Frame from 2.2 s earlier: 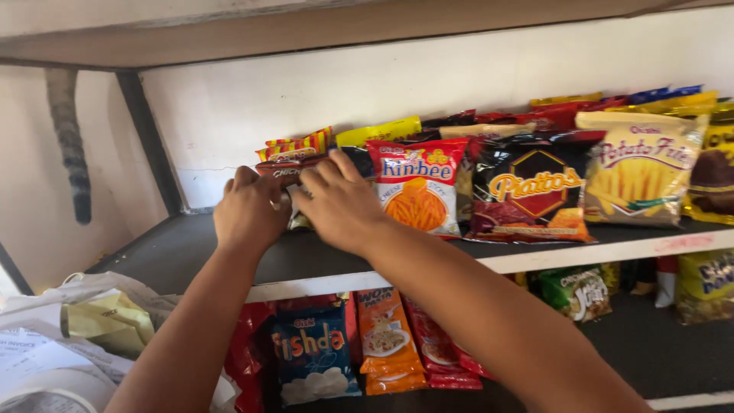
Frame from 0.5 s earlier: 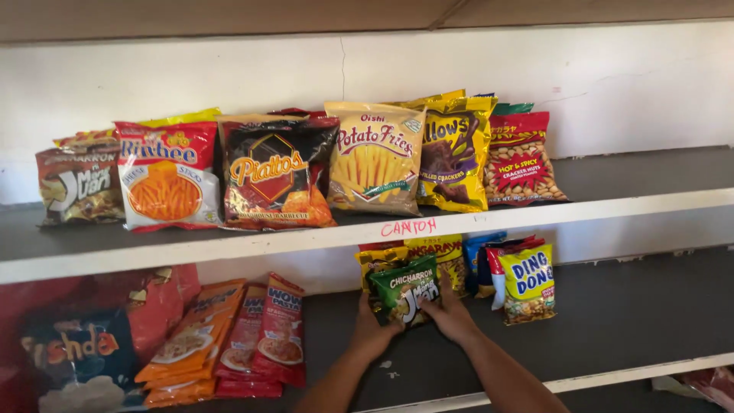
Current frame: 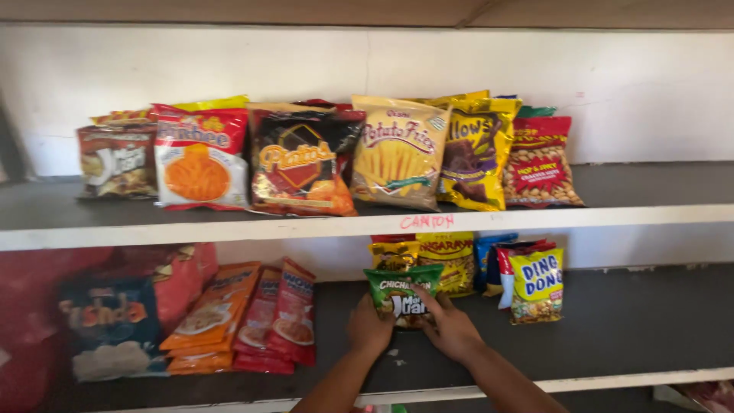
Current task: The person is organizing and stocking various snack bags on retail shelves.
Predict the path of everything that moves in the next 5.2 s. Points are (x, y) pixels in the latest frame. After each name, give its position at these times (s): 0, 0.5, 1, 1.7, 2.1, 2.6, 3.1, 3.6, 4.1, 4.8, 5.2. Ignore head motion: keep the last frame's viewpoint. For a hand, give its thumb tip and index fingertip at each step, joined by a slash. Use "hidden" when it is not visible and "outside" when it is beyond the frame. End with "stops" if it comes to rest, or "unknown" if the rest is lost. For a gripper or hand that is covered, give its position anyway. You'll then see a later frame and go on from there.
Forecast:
green Mang Juan chicharron bag: (405, 296) (361, 321) (73, 170) (81, 156) (98, 160) (73, 156) (84, 163) stops
yellow Pillows snack bag: (393, 256) (393, 256) (393, 256) (393, 256) (393, 256) (393, 256) (393, 256) (393, 256) (394, 277) (399, 278) (395, 315)
left hand: (392, 317)/(378, 297) (318, 343)/(310, 305) (18, 219)/(2, 150) (70, 190)/(43, 125) (88, 199)/(66, 130) (74, 188)/(45, 121) (62, 225)/(54, 212) (349, 317)/(347, 289) (389, 321)/(360, 283) (387, 305)/(381, 287) (383, 345)/(371, 337)
right hand: (422, 326)/(418, 284) (380, 357)/(376, 314) (119, 226)/(52, 154) (86, 171)/(50, 143) (103, 169)/(84, 156) (60, 180)/(38, 129) (89, 251)/(58, 222) (397, 315)/(392, 286) (423, 317)/(421, 294) (417, 323)/(413, 304) (418, 335)/(427, 317)

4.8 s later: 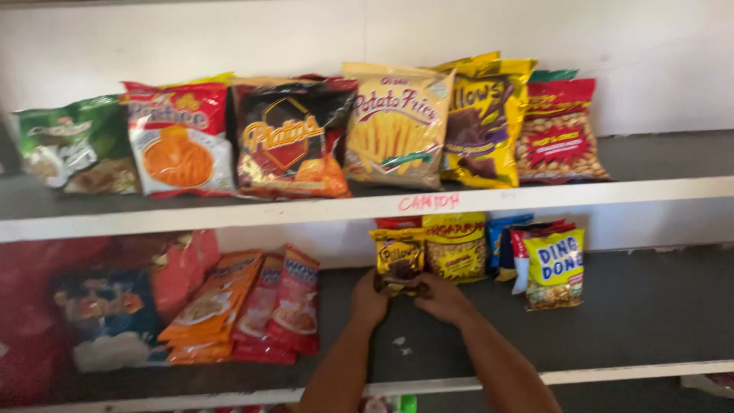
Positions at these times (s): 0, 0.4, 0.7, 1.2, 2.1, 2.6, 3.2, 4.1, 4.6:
yellow Pillows snack bag: (399, 262) (394, 297) (363, 372) (105, 237) (90, 152) (104, 156) (95, 160) stops
red Spicy Seafood Curls bag: (398, 223) (398, 223) (398, 223) (398, 223) (398, 223) (398, 223) (398, 223) (398, 223) (403, 247)
left hand: (387, 288)/(381, 270) (381, 325)/(370, 318) (311, 399)/(309, 363) outside (73, 166)/(14, 125) (83, 173)/(47, 139) outside (383, 322)/(390, 292) (409, 291)/(392, 245)
right hand: (416, 305)/(413, 286) (416, 315)/(424, 299) (373, 395)/(374, 353) (105, 266)/(156, 255) (67, 189)/(64, 124) (86, 200)/(70, 128) (46, 187)/(26, 141) (404, 318)/(400, 292) (436, 299)/(432, 276)

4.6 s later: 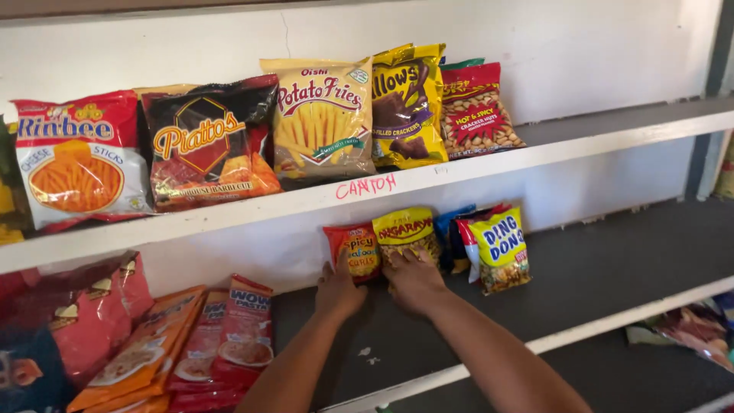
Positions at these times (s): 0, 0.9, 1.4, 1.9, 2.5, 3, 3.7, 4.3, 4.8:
red Spicy Seafood Curls bag: (356, 251) (356, 246) (363, 281) (281, 283) (98, 155) (100, 159) (87, 158) (82, 160) (70, 158)
left hand: (366, 291)/(343, 247) (375, 277)/(365, 272) (346, 319)/(338, 318) outside/(117, 377) outside (2, 179)/outside outside outside outside
right hand: (393, 292)/(386, 271) (397, 302)/(399, 272) (371, 314)/(375, 293) (264, 333)/(260, 297) (32, 173)/(8, 133) (35, 198)/(10, 143) (24, 196)/(23, 146) (48, 189)/(27, 137) (39, 184)/(23, 134)

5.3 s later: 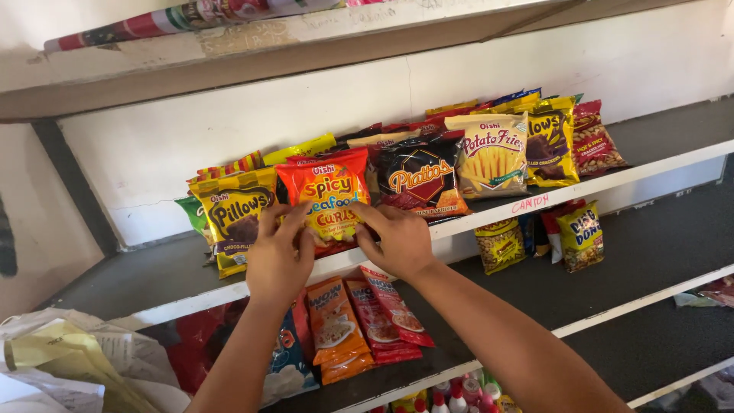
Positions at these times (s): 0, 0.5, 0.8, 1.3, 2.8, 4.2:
yellow Ding Dong snack bag: (580, 237) (580, 237) (580, 237) (580, 237) (551, 269) (226, 208)
left hand: (308, 232)/(308, 204) (308, 231)/(307, 207) (310, 234)/(306, 208) (378, 284)/(380, 267) (560, 283)/(542, 273) (212, 226)/(191, 219)
right hand: (359, 230)/(351, 202) (356, 227)/(360, 204) (356, 229)/(361, 204) (384, 246)/(390, 216) (597, 281)/(592, 248) (251, 229)/(221, 190)

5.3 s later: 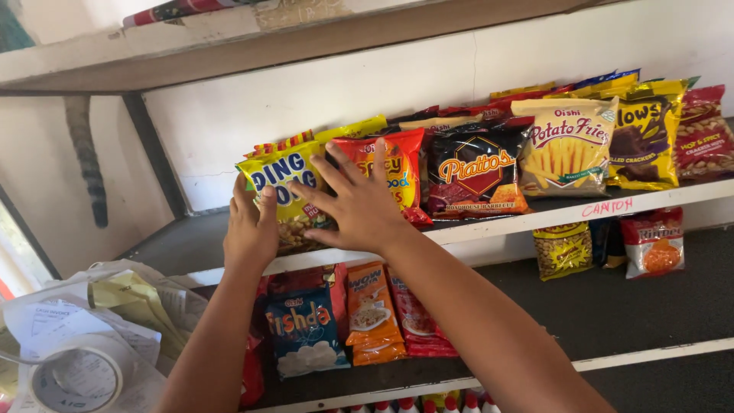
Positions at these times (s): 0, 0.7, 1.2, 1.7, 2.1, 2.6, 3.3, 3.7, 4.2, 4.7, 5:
yellow Nagaraya cracker nuts bag: (563, 250) (563, 250) (563, 250) (563, 250) (563, 250) (572, 246) (566, 256) (554, 281) (528, 319) (481, 275) (502, 248)
left hand: (271, 188)/(239, 175) (253, 212)/(235, 208) (260, 256)/(256, 255) (426, 322)/(417, 303) (596, 323)/(596, 288) (586, 283)/(541, 255) (591, 271)/(554, 255) (588, 308)/(555, 292) (541, 354)/(529, 327) (508, 294)/(468, 255) (554, 273)/(541, 255)
right hand: (306, 238)/(290, 186) (321, 221)/(312, 206) (337, 229)/(317, 209) (473, 303)/(453, 287) (611, 294)/(597, 264) (635, 282)/(622, 252) (631, 286)/(621, 246) (625, 307)/(612, 263) (595, 347)/(577, 301) (571, 321)/(567, 273) (625, 300)/(628, 249)

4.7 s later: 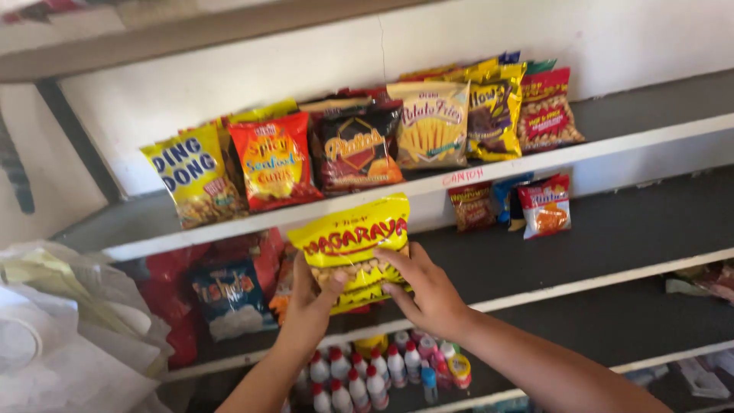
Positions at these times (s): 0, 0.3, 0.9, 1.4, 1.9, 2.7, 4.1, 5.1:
yellow Nagaraya cracker nuts bag: (356, 252) (367, 229) (460, 79) (456, 62) (458, 56) (450, 84) (455, 75) (455, 75)
bunch of Rinbee, blue and dark red snack bags: (525, 205) (525, 205) (525, 205) (525, 205) (525, 205) (525, 205) (540, 219) (518, 243)
left hand: (337, 267)/(317, 237) (363, 250)/(368, 235) (468, 145)/(431, 82) (444, 81)/(447, 57) (441, 63)/(441, 58) (432, 92)/(428, 82) (506, 227)/(479, 209) (490, 250)/(479, 243)
right hand: (389, 286)/(378, 249) (412, 269)/(403, 229) (508, 113)/(513, 65) (505, 39)/(504, 19) (491, 50)/(496, 32) (488, 74)/(474, 74) (573, 224)/(595, 192) (532, 242)/(528, 213)

